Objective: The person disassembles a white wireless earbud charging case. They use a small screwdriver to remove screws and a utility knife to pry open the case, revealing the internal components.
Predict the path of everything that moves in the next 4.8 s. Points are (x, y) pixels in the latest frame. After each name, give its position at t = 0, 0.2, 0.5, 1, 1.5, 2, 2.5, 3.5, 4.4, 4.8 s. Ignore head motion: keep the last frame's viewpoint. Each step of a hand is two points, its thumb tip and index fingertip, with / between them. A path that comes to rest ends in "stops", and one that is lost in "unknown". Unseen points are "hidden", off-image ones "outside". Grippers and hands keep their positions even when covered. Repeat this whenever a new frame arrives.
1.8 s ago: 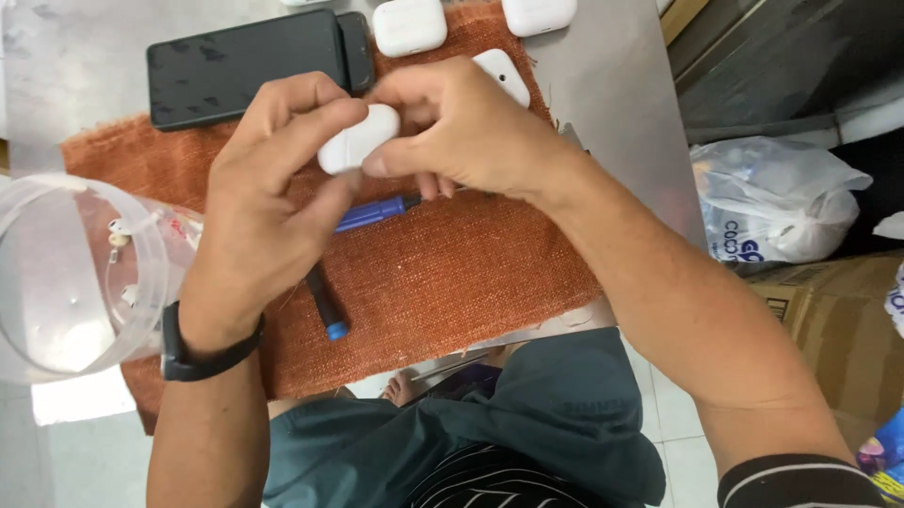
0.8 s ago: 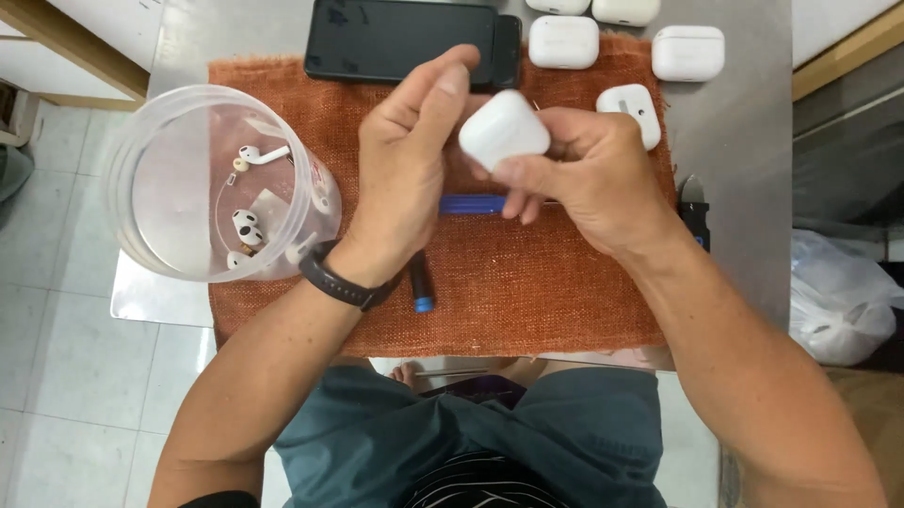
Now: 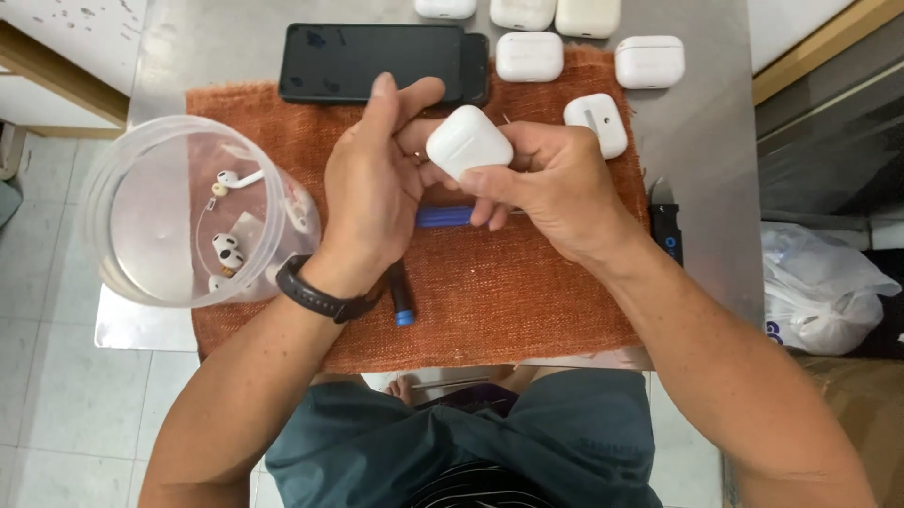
narrow white earbud case: (469, 144) (467, 146) (457, 154) (460, 138) (440, 171) (443, 180) stops
wide white earbud case: (528, 56) (528, 56) (528, 56) (528, 56) (519, 56) (506, 81) (461, 153) (466, 153) (493, 139) (510, 120)
left hand: (394, 86)/(446, 89) (424, 100)/(445, 88) (421, 100)/(442, 83) (421, 99)/(434, 75) (431, 133)/(427, 133) (459, 118)/(436, 64) (447, 107)/(452, 103) (416, 87)/(460, 126) (468, 135)/(479, 104) unknown
right hand: (462, 179)/(465, 165) (462, 187)/(458, 162) (458, 191)/(456, 161) (457, 180)/(458, 163) (512, 53)/(551, 54) (502, 115)/(519, 88) (463, 187)/(473, 180) (468, 186)/(470, 162) (481, 167)/(491, 161) (694, 36)/(703, 43)

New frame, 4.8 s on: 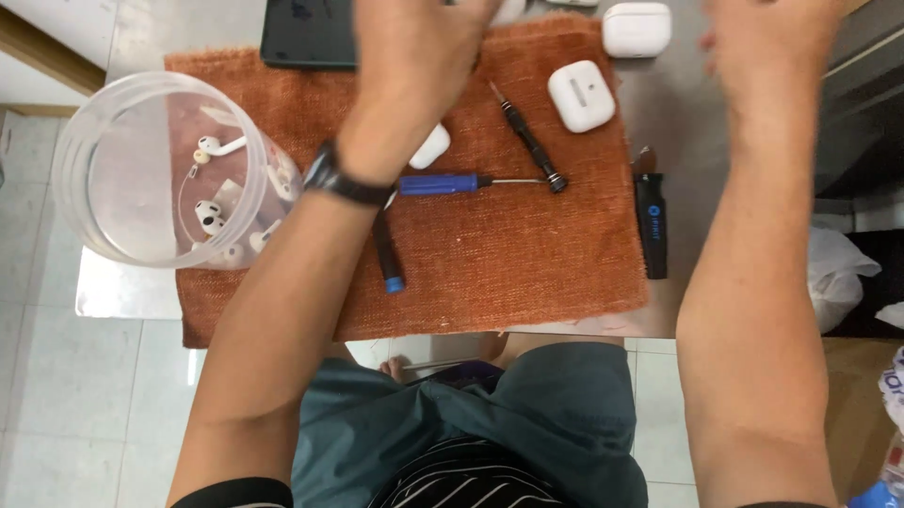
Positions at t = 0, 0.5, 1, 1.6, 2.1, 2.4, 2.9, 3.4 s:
wide white earbud case: (495, 83) (511, 70) (511, 70) (511, 70) hidden hidden hidden hidden
wide white earbud case: (636, 30) (651, 22) (529, 38) (536, 38) (516, 46) (535, 36) (525, 49) (519, 47)
right hand: (679, 2)/(688, 8) (622, 40)/(661, 16) (524, 79)/(522, 37) (520, 77)/(518, 37) (505, 94)/(508, 55) (522, 77)/(517, 52) (509, 86)/(512, 33) (504, 93)/(512, 39)

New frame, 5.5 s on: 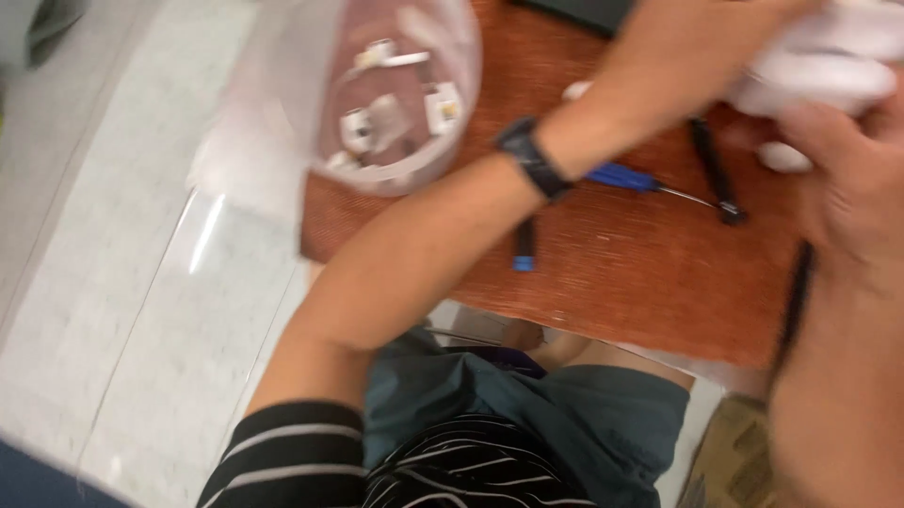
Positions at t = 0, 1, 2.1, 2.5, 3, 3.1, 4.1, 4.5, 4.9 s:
wide white earbud case: (819, 71) (849, 61) outside stops
white earbud case with a hole in its back: (784, 155) (810, 129) (806, 52) (806, 47) (786, 69) (788, 56) (802, 68) (843, 54) (837, 62)
left hand: outside/(769, 37) (767, 160)/outside (803, 28)/outside (792, 27)/outside (797, 77)/(838, 4) (803, 63)/outside outside/(800, 52) (814, 85)/(875, 18) (853, 5)/(847, 41)
right hand: (782, 109)/(792, 57) (866, 75)/(875, 92) (809, 77)/(789, 45) (807, 67)/(777, 58) (789, 78)/(724, 89) (843, 58)/(744, 69) (781, 117)/(753, 84) (814, 103)/(783, 80) (806, 106)/(778, 77)

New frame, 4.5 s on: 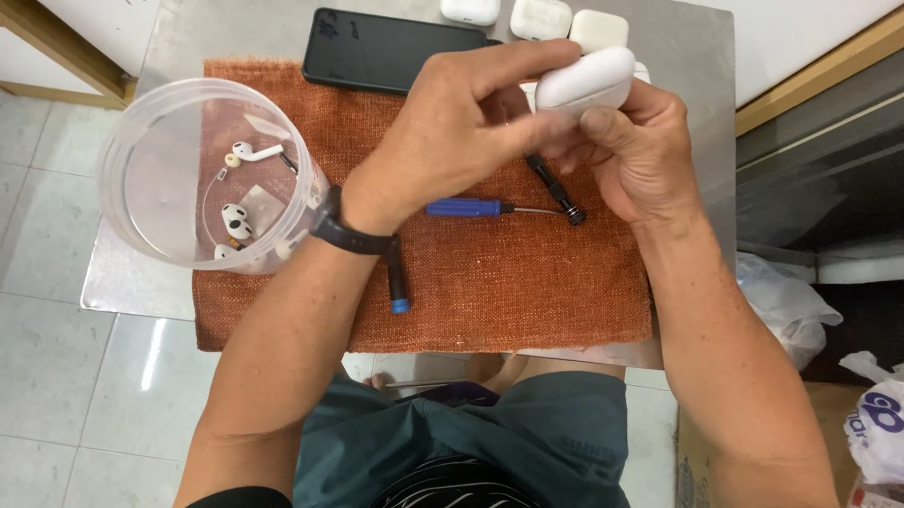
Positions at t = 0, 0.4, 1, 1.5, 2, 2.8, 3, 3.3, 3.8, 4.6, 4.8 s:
narrow white earbud case: (461, 168) (461, 168) (479, 154) (593, 157) stops
white earbud case with a hole in its back: (583, 82) (578, 89) hidden hidden (563, 102) (586, 90) (594, 90) (594, 83) (586, 70) (578, 71) (580, 79)
left hand: (561, 109)/(577, 58) (543, 56)/(565, 76) (467, 156)/(485, 143) (567, 77)/(544, 96) (554, 47)/(562, 69) (561, 77)/(571, 62) (559, 88)/(576, 68) (559, 99)/(569, 42) (544, 81)/(557, 31) (550, 95)/outside (552, 92)/(563, 27)
right hand: (581, 119)/(566, 104) (575, 123)/(562, 103) (752, 39)/(743, 41) (700, 50)/(696, 53) (547, 136)/(546, 98) (561, 126)/(572, 86) (566, 121)/(587, 68) (582, 107)/(580, 80) (592, 89)/(581, 60) (571, 106)/(609, 35) (584, 94)/(591, 40)

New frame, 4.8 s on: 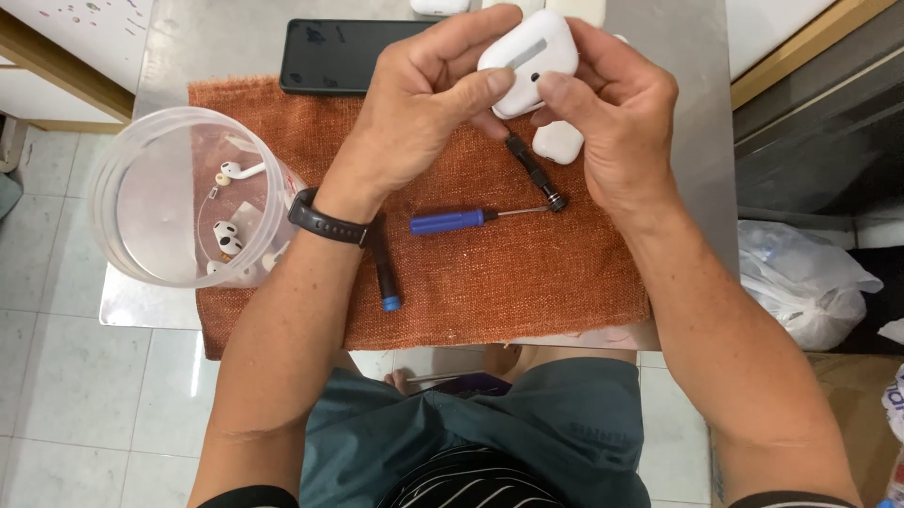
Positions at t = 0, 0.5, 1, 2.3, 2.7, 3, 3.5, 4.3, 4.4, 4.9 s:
wide white earbud case: (499, 97) (499, 97) (499, 97) (499, 97) (532, 85) (563, 61) (543, 64) (529, 88) stops
wide white earbud case: (596, 52) (596, 52) (596, 52) (596, 52) (596, 52) (596, 52) (596, 52) (596, 52) (602, 58) (540, 63)
white earbud case with a hole in its back: (528, 63) (519, 71) (515, 65) (456, 147) (451, 160) (447, 169) (440, 184) stops
left hand: (509, 79)/(516, 11) (500, 60)/(507, 17) (480, 42)/(497, 6) (456, 179)/(478, 145) (529, 112)/(544, 45) (557, 95)/(565, 30) (517, 33)/(538, 39) (521, 88)/(529, 48) (516, 81)/(523, 47) (551, 56)/(555, 25)
right hand: (543, 77)/(551, 21) (521, 97)/(535, 32) (523, 88)/(538, 30) (620, 31)/(604, 40) outside/(724, 4) (570, 66)/(569, 75) (551, 86)/(551, 31) (643, 32)/(675, 43) (606, 52)/(627, 52) (566, 75)/outside

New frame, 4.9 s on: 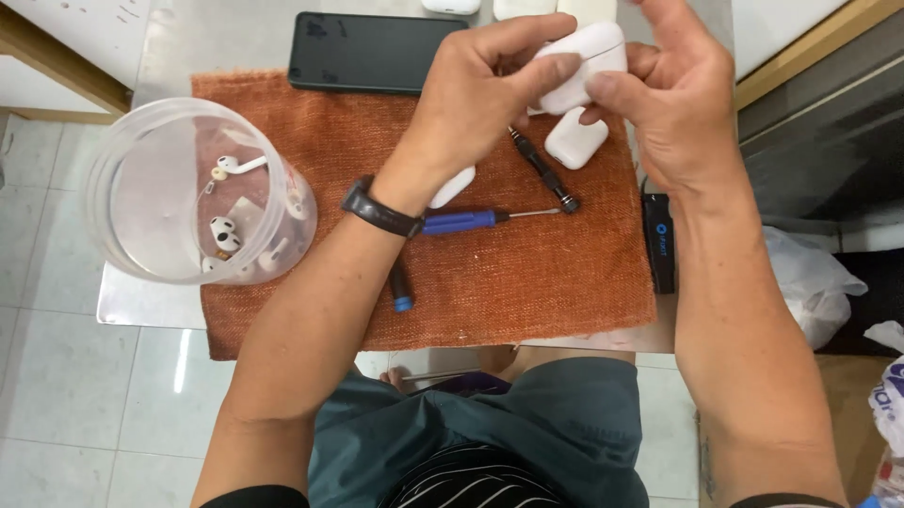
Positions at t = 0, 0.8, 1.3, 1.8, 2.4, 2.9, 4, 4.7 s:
narrow white earbud case: (575, 138) (575, 138) (582, 74) (570, 86) (564, 92) (596, 119) (578, 132) (578, 132)
wide white earbud case: (581, 66) (610, 45) (609, 68) stops
white earbud case: (451, 6) (451, 6) (451, 6) (451, 6) (451, 6) (451, 89) (450, 237) (405, 223)
left hand: (570, 57)/(573, 26) (555, 57)/(561, 28) (575, 111)/(576, 52) (570, 66)/(575, 46) (575, 61)/(558, 103) (486, 89)/(463, 95) (415, 262)/(390, 225) (348, 245)/(331, 209)
right hand: (585, 77)/outside (630, 40)/(633, 18) (640, 29)/(638, 57) (550, 122)/(553, 102) (544, 134)/(553, 127) (600, 88)/(616, 138) (519, 264)/(503, 223) (546, 281)/(552, 262)

